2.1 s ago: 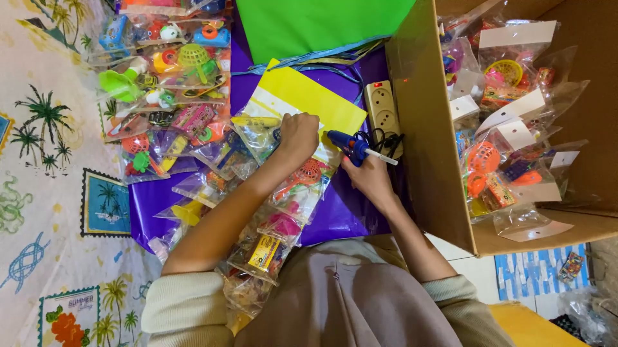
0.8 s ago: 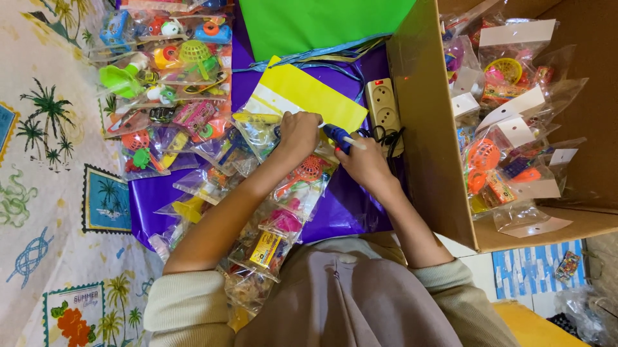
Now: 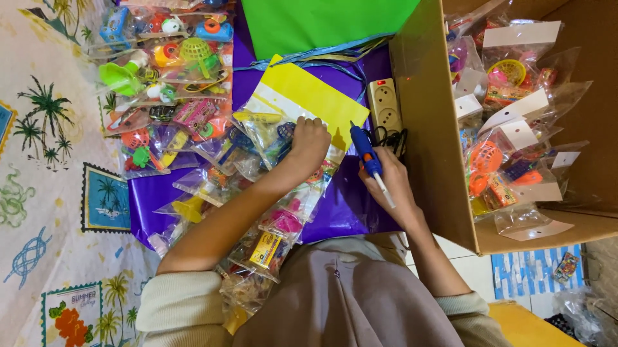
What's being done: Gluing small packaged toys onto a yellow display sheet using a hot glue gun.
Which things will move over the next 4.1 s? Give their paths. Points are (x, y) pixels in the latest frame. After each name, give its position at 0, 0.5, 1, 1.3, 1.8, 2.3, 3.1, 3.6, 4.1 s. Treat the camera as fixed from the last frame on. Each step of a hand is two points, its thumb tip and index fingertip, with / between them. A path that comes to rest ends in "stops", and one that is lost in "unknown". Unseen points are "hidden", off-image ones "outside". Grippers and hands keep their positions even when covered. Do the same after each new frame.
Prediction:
blue hot glue gun: (365, 149) (357, 176) (356, 184) (354, 193) stops
left hand: (317, 134)/(320, 132) (313, 143)/(317, 140) (305, 132)/(311, 133) (272, 127)/(265, 124) (243, 146)/(237, 164) (256, 160)/(251, 164) (248, 170)/(256, 165) (251, 166)/(256, 166) (258, 139)/(261, 170)
right hand: (362, 169)/(365, 157) (361, 195)/(364, 175) (376, 201)/(370, 184) (379, 203)/(372, 182) (331, 144)/(315, 125) (332, 146)/(319, 139) (335, 155)/(325, 141) (349, 161)/(333, 149) (376, 196)/(366, 176)

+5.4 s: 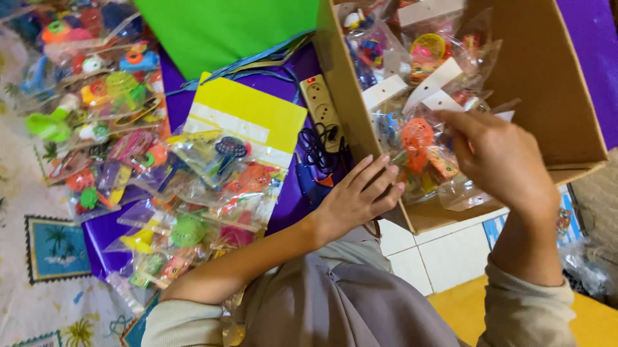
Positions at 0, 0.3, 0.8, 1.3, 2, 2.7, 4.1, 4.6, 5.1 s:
clear packet with green toy box: hidden (519, 154) (519, 154) (519, 154) (519, 154) (519, 154) (503, 172) (516, 177) (581, 103)
clear packet with blue toy box: hidden hidden hidden (414, 125) (408, 113) (418, 162) stops
clear packet with orange toy racket: (417, 137) (425, 146) (466, 137) (448, 108) stops
clear packet with orange toy camera: (476, 147) (476, 147) (476, 147) (476, 147) (476, 147) (476, 147) (476, 147) (465, 161) (475, 148)
left hand: (385, 193)/(400, 183) (386, 198)/(402, 188) (393, 196)/(403, 194) (388, 193)/(399, 191) (369, 214)/(369, 171) (399, 219)/(421, 180) (393, 225)/(395, 189) (387, 224)/(394, 190) (401, 226)/(406, 186)
right hand: (462, 135)/(442, 114) (422, 161)/(406, 117) (470, 136)/(468, 126) (397, 145)/(387, 110) (446, 104)/(432, 95) (494, 100)/(475, 85) (501, 159)/(506, 172) (498, 156)/(490, 158) (591, 104)/(600, 90)

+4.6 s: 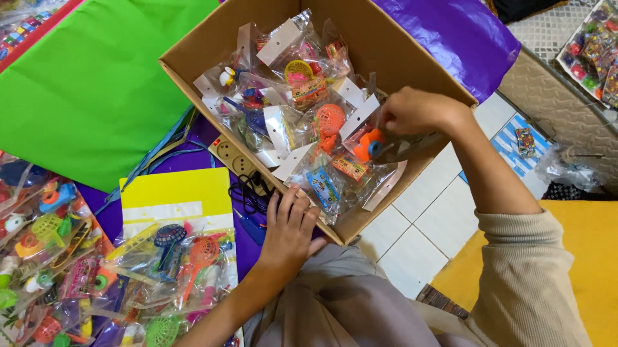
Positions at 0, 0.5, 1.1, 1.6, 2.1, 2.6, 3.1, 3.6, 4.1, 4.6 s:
clear packet with green toy box: (406, 143) (367, 88) (241, 254) (187, 281) (88, 338) (52, 339) (82, 338) (151, 283) (128, 279) (121, 292)
clear packet with orange toy camera: (370, 146) (371, 130) stops
left hand: (334, 237)/(317, 208) (336, 239)/(321, 201) (280, 263)/(261, 208) (217, 269)/(182, 243) (29, 340)/(11, 337) outside/(43, 318) (83, 289)/(75, 282) (130, 266)/(109, 254) (167, 279)/(155, 243) (166, 284)/(159, 264)
right hand: (390, 128)/(388, 131) (396, 71)/(389, 61) (297, 251)/(263, 256) (256, 233)/(240, 227) (178, 237)/(161, 219) (144, 228)/(137, 209) (177, 268)/(130, 235) (184, 259)/(172, 232) (147, 250)/(151, 224) (127, 246)/(139, 244)

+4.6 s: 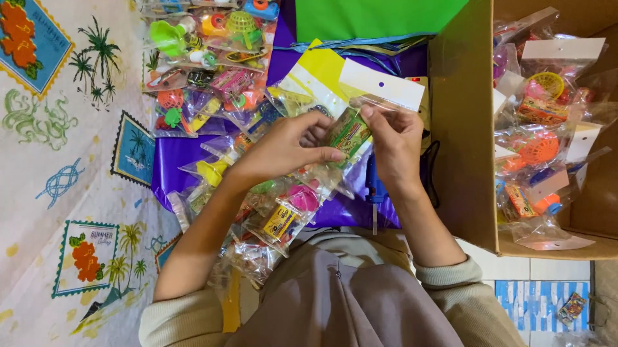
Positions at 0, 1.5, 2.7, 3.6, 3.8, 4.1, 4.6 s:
clear packet with green toy box: (349, 136) (344, 160) (342, 164) (340, 153) (348, 158) (350, 163) (341, 158)
left hand: (342, 158)/(336, 136) (352, 170)/(336, 137) (336, 190)/(329, 157) (353, 158)/(352, 132) (360, 140)/(349, 114) (360, 146)/(361, 143) (358, 138)/(353, 119)
right hand: (360, 104)/(363, 112) (383, 127)/(386, 123) (372, 135)/(372, 126) (369, 127)/(358, 116) (376, 126)/(368, 114) (383, 129)/(378, 118) (385, 125)/(377, 115)

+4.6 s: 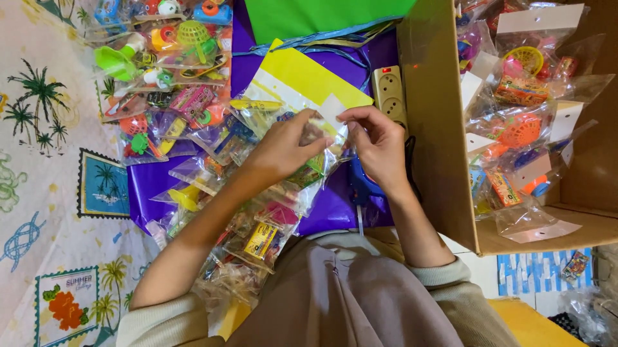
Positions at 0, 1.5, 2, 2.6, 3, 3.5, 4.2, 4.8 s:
blue hot glue gun: (359, 181) (353, 120) (326, 107) (323, 113) (301, 136) (325, 124) (360, 127) (336, 132)
clear packet with green toy box: (311, 164) (173, 304) (191, 306) (213, 301) (203, 327) outside (296, 194) (290, 184)
yellow display sheet with toy packets: (278, 162) (278, 162) (274, 166) (277, 168) (263, 182) (255, 190) (252, 185) (255, 179)
left hand: (324, 142)/(319, 121) (138, 284)/(148, 280) (178, 287)/(180, 270) (222, 274)/(214, 260) (186, 292)/(181, 278) outside (300, 147)/(295, 142) (317, 164)/(315, 145)
right hand: (351, 123)/(341, 115) (342, 148)/(351, 126) (327, 134)/(332, 110) (330, 143)/(329, 119) (307, 163)/(305, 139) (327, 152)/(326, 134) (345, 144)/(352, 133) (336, 153)/(336, 133)

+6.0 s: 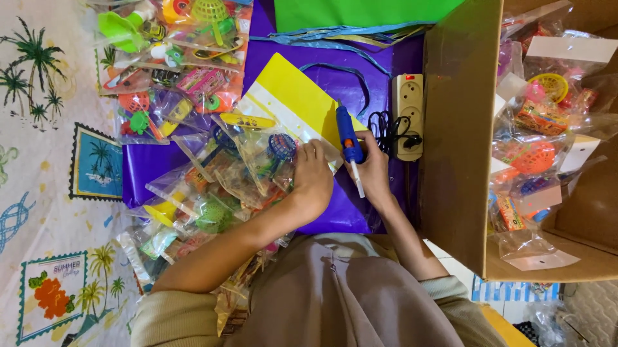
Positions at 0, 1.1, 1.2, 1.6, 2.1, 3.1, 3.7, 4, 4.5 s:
blue hot glue gun: (349, 136) (351, 146) (350, 148) (345, 148) (345, 149) (345, 149) (347, 151) (347, 152) (347, 157)
right hand: (342, 156)/(351, 138) (344, 158)/(354, 161) (340, 158)/(352, 161) (338, 159)/(350, 160) (338, 159)/(350, 160) (338, 160)/(350, 162) (342, 162)/(354, 165) (343, 164)/(357, 167) (349, 174)/(362, 169)

